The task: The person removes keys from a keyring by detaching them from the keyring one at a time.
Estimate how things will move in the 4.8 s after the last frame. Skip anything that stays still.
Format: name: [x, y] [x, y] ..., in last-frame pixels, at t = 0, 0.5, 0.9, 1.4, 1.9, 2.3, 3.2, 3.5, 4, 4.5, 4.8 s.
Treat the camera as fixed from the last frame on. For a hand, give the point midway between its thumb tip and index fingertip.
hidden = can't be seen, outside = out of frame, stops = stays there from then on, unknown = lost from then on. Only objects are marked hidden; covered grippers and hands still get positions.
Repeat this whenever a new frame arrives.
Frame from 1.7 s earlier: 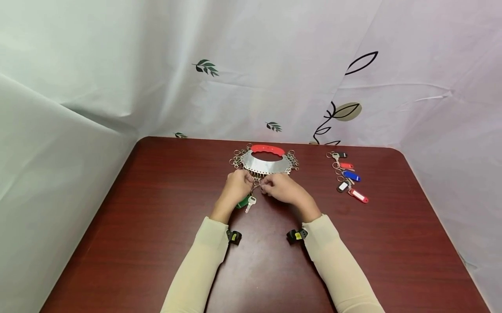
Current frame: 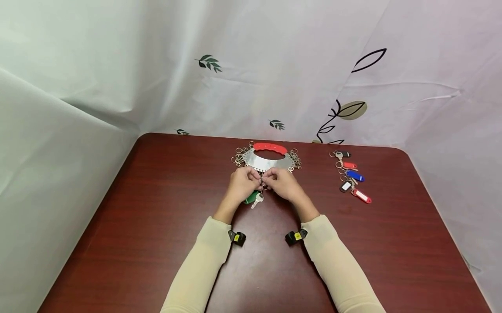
key with green tag: [254, 198] [256, 200] [257, 200] [256, 200] [257, 199] [257, 197] [259, 193] [260, 193] stops
left hand: [256, 182] [256, 181] [255, 181] [255, 181] [256, 181] [257, 179] [257, 176] [257, 175] [253, 175] stops

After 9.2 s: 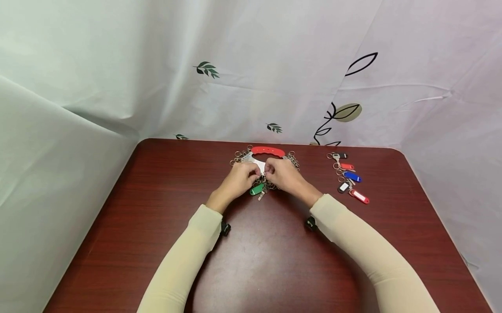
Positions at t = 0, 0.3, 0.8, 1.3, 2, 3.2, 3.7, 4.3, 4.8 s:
key with green tag: [259, 189] [259, 189] [258, 189] [258, 189] [258, 190] [279, 178] [293, 178] [326, 181] [348, 194]
left hand: [255, 177] [255, 177] [254, 176] [254, 176] [255, 176] [256, 184] [254, 187] [244, 187] [233, 182]
right hand: [266, 174] [265, 174] [261, 172] [260, 174] [261, 175] [280, 165] [298, 164] [331, 171] [355, 184]

